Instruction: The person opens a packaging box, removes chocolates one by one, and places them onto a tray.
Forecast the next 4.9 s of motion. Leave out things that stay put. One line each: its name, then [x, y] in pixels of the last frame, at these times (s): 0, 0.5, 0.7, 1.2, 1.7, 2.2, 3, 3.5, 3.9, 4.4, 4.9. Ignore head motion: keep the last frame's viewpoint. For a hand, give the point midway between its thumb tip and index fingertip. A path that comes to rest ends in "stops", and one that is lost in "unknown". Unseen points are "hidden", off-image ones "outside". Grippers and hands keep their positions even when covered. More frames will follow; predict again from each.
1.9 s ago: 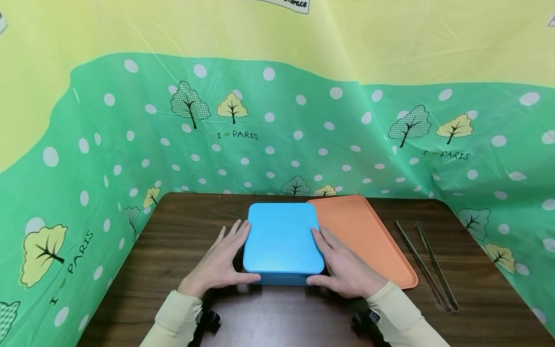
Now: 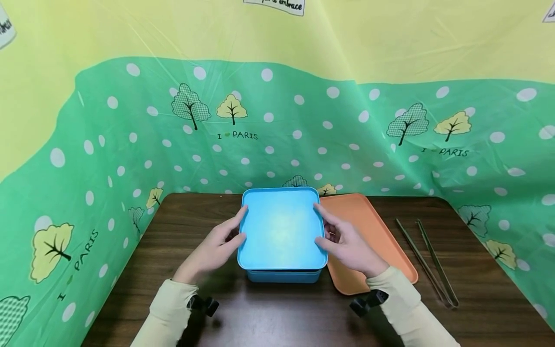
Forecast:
blue square box lid: [282, 227] [250, 222] [237, 221] [213, 227] [203, 235] [201, 241] stops
left hand: [254, 220] [224, 213] [213, 213] [190, 220] [182, 231] [181, 238] [182, 241] [201, 230] [243, 237] [259, 245] [258, 249]
right hand: [323, 221] [291, 217] [277, 217] [250, 224] [238, 244] [233, 256] [232, 260] [235, 239] [295, 223] [409, 231] [443, 268]

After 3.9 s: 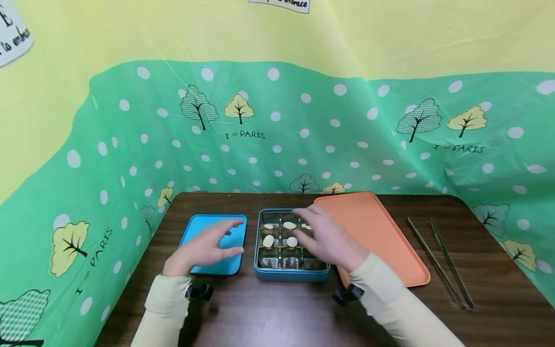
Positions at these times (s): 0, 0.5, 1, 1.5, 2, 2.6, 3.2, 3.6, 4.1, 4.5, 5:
metal tongs: [441, 263] [441, 263] [441, 262] [440, 259] [443, 242] [375, 222] [313, 210] [298, 212] [296, 210] stops
left hand: [251, 236] [267, 244] stops
right hand: [302, 222] [420, 231] [457, 269] [457, 274] [468, 251] [392, 229] [326, 217] [313, 215] [305, 212] stops

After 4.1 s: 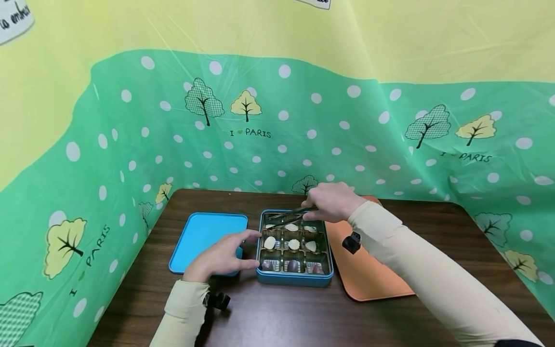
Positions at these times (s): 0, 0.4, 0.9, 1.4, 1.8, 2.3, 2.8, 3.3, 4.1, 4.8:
metal tongs: [304, 213] [303, 212] [303, 211] [303, 210] [303, 209] [300, 210] [306, 209] [320, 205] [366, 202] [368, 216]
square white chocolate: [270, 227] [270, 227] [270, 227] [270, 227] [270, 227] [271, 226] [274, 226] [281, 220] [323, 205] [329, 217]
right hand: [311, 215] [310, 217] [310, 216] [310, 216] [312, 217] [307, 217] [312, 215] [332, 212] [380, 206] [382, 218]

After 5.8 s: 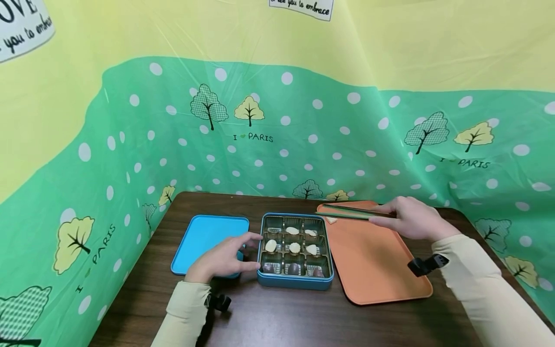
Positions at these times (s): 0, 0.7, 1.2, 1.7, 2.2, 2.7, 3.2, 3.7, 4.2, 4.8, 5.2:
metal tongs: [366, 215] [334, 222] [327, 220] [321, 221] [314, 222] [316, 222] [320, 223] [325, 223] [328, 224] [331, 222] [341, 219]
oval white chocolate: [292, 230] [292, 230] [292, 230] [292, 230] [292, 230] [292, 230] [292, 230] [292, 230] [292, 228] [294, 223] [302, 218]
right hand: [378, 218] [347, 229] [344, 230] [336, 227] [329, 227] [331, 228] [333, 230] [338, 234] [340, 236] [339, 226] [351, 223]

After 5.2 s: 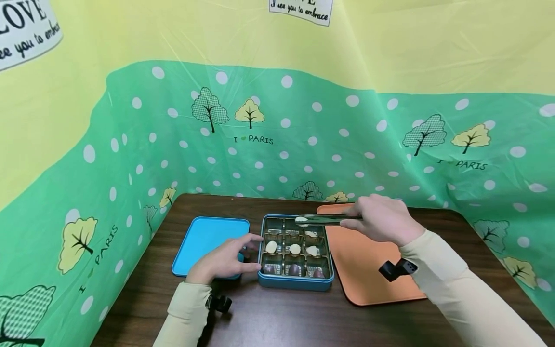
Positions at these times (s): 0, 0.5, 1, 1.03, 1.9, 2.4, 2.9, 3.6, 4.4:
metal tongs: [341, 220] [364, 214] [379, 217] [380, 217] [384, 224] [385, 222] [371, 224] [354, 225] [343, 225]
oval white chocolate: [302, 219] [322, 211] [340, 213] [341, 213] [349, 220] stops
right hand: [350, 223] [373, 219] [392, 220] [392, 220] [393, 228] [396, 223] [382, 227] [367, 231] [358, 232]

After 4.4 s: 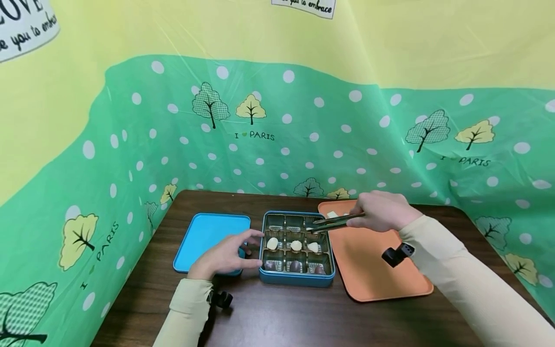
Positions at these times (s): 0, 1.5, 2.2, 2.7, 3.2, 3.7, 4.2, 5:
metal tongs: [345, 222] [339, 224] [345, 223] [351, 219] [361, 215] [382, 213] [401, 215] [400, 216]
ridged white chocolate: [311, 229] [312, 229] [315, 227] [317, 220] [324, 216] [345, 212] [367, 214] [369, 220]
right hand: [360, 229] [354, 232] [360, 234] [363, 231] [371, 228] [393, 221] [414, 224] [412, 225]

